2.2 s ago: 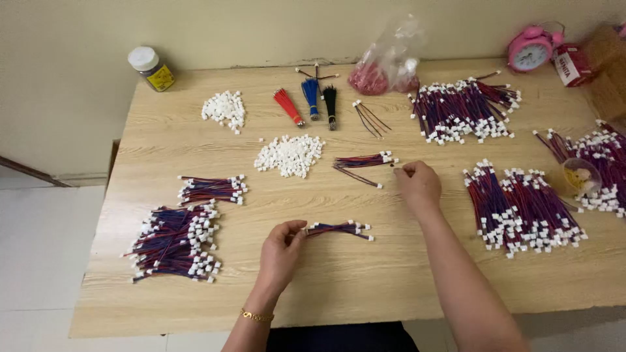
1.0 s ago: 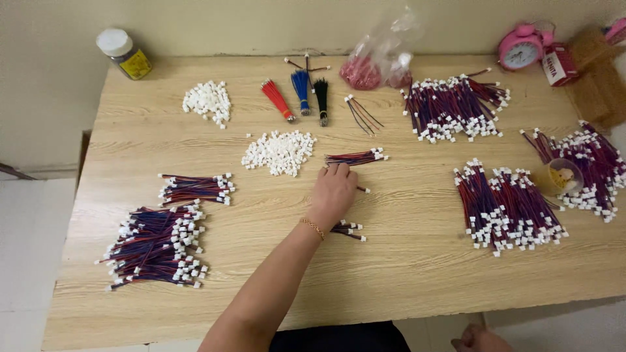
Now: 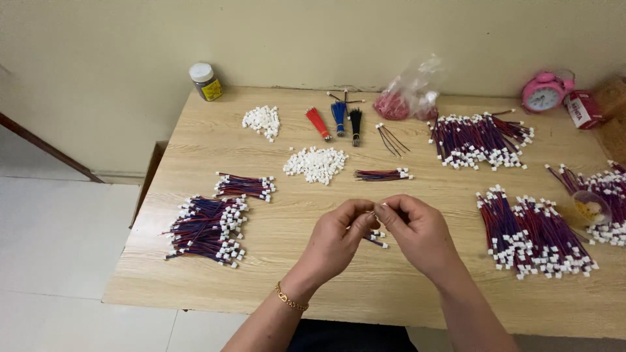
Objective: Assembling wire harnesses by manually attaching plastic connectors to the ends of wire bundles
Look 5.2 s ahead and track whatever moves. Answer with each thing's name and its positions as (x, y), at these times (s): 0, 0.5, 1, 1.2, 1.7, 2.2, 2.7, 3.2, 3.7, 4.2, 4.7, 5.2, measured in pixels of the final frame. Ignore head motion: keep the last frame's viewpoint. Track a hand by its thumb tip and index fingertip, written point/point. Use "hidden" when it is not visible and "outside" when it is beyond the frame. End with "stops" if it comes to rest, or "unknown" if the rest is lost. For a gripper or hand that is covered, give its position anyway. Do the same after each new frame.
red, blue and black wire harness: (372, 213) (377, 214) (355, 223) (355, 221) (353, 222) (352, 220) (347, 227) (363, 220) (369, 220) (372, 221) (352, 225) (354, 230)
small white plastic connector: hidden hidden hidden hidden hidden hidden hidden hidden (319, 179) (318, 193) (341, 220) (342, 226)
left hand: (372, 215)/(377, 207) (343, 228)/(346, 230) (346, 224)/(349, 218) (338, 218)/(342, 219) (345, 220)/(346, 220) (339, 219)/(343, 220) (337, 221)/(340, 223) (332, 191)/(326, 185) (327, 185)/(322, 183) (328, 196)/(322, 192) (337, 223)/(338, 214) (341, 229)/(342, 221)
right hand: (377, 208)/(375, 210) (410, 199)/(414, 195) (361, 227)/(359, 230) (361, 226)/(361, 231) (360, 224)/(360, 229) (359, 221)/(355, 225) (350, 224)/(348, 223) (355, 215)/(356, 218) (363, 214)/(363, 216) (365, 219)/(364, 220) (355, 225)/(355, 226) (355, 229)/(357, 233)

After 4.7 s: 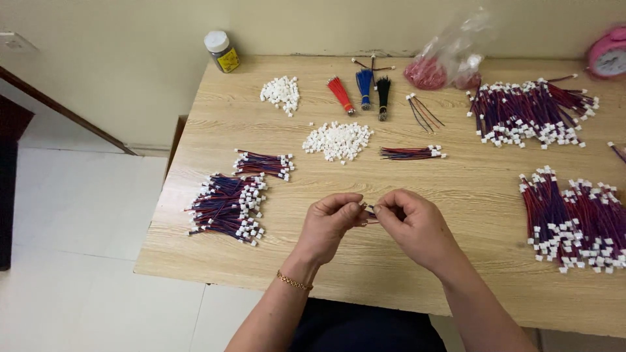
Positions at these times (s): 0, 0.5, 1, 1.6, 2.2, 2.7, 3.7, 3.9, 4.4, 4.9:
small white plastic connector: (362, 204) (363, 211) (370, 217) (366, 216) (362, 211) (366, 214) (370, 217) (368, 215) (359, 211) (362, 212)
left hand: (358, 207)/(359, 198) (362, 215)/(363, 206) (363, 216)/(367, 215) (362, 212)/(365, 216) (355, 211)/(358, 205) (361, 215)/(366, 207) (364, 216)/(370, 211) (361, 214)/(367, 209) stops
right hand: (377, 212)/(377, 213) (377, 218)/(378, 222) (377, 222)/(380, 225) (374, 219)/(375, 223) (378, 217)/(381, 220) (378, 222)/(381, 225) (376, 217)/(376, 224) (373, 218)/(372, 220) (369, 224)/(371, 225) (379, 216)/(382, 224)

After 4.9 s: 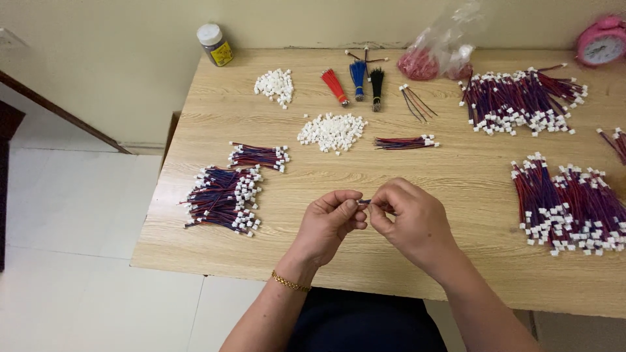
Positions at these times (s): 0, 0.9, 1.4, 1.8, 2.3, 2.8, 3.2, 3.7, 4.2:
red, blue and black wire harness: hidden hidden (406, 150) (400, 152) (396, 151) (386, 178) (390, 185) (392, 187) (371, 196)
left hand: (354, 201)/(359, 195) (354, 197)/(358, 190) (350, 198)/(352, 198) (365, 210)/(363, 190) (365, 206)/(359, 185) (388, 180)/(393, 173) (384, 191)/(388, 190) (355, 199)/(357, 199) (363, 198)/(367, 196)
right hand: (373, 203)/(376, 210) (371, 191)/(375, 192) (423, 147)/(427, 139) (422, 150)/(424, 149) (417, 152)/(416, 137) (398, 179)/(393, 164) (398, 189)/(399, 171) (431, 179)/(436, 162) (375, 198)/(373, 199)

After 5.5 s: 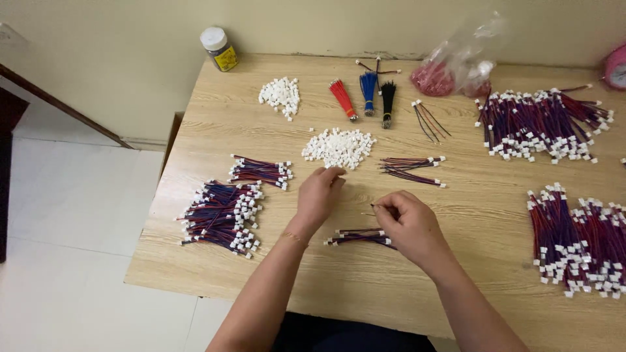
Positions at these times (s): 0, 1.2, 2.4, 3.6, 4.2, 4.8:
red, blue and black wire harness: (385, 210) (378, 233) (367, 229) (371, 225) (374, 228) (388, 235)
red, blue and black wire harness: (413, 178) (413, 178) (413, 178) (413, 178) (411, 176) (406, 213)
left hand: (344, 181)/(344, 172) (360, 226)/(361, 217) (352, 219)/(355, 213) (359, 221)/(361, 215) (347, 225)/(348, 220) (395, 222)/(396, 204)
right hand: (377, 211)/(377, 210) (376, 236)/(381, 241) (366, 237)/(361, 234) (368, 227)/(373, 230) (433, 189)/(442, 183) (434, 217)/(433, 203)

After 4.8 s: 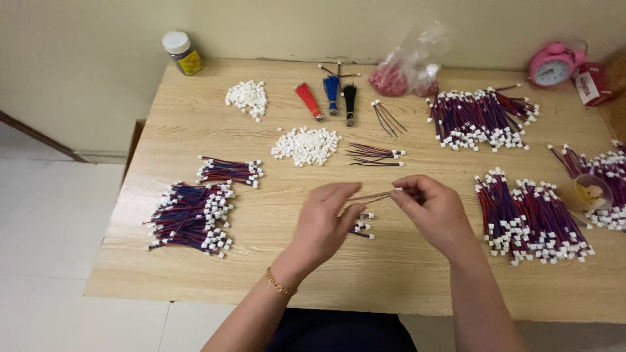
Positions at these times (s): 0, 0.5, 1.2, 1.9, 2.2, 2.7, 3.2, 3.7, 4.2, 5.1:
red, blue and black wire harness: (372, 197) (366, 211) (358, 216) (347, 212) (345, 212) (348, 213) (345, 211) (346, 212) (346, 212) (338, 215)
left hand: (362, 204)/(361, 187) (364, 216)/(368, 209) (336, 221)/(338, 221) (330, 208)/(335, 210) (335, 209)/(336, 211) (344, 210)/(344, 208) (341, 208)/(343, 208) (341, 208)/(343, 210) (337, 209)/(340, 206) (330, 212)/(331, 209)
right hand: (396, 198)/(395, 186) (375, 213)/(371, 204) (376, 206)/(380, 190) (355, 218)/(354, 220) (355, 220)/(354, 222) (351, 217)/(351, 221) (343, 212)/(342, 216) (348, 213)/(348, 216) (347, 213)/(347, 218) (340, 215)/(338, 212)

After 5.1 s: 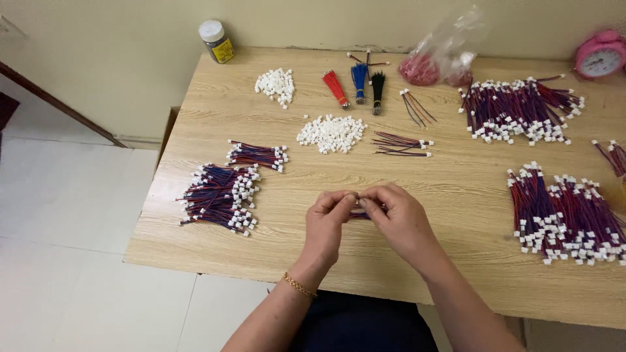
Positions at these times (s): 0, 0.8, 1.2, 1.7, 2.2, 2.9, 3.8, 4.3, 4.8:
red, blue and black wire harness: (361, 198) (363, 198) (378, 197) (384, 189) (379, 188) (377, 196) (374, 199) (366, 196) (367, 194)
small white plastic connector: hidden hidden hidden (340, 148) (360, 182) (363, 191) (368, 197) (358, 190) (356, 190)
left hand: (353, 196)/(354, 193) (352, 192)/(356, 197) (344, 164)/(341, 161) (350, 155)/(343, 155) (355, 179)/(359, 178) (357, 187)/(362, 185) (364, 193)/(367, 191) (355, 187)/(359, 186) (353, 185)/(358, 184)
right hand: (363, 199)/(361, 195) (366, 202)/(366, 202) (371, 198)/(372, 200) (376, 192)/(375, 195) (375, 189)/(378, 193) (377, 200)/(378, 204) (377, 202)/(379, 205) (369, 197)/(364, 192) (375, 194)/(377, 198)

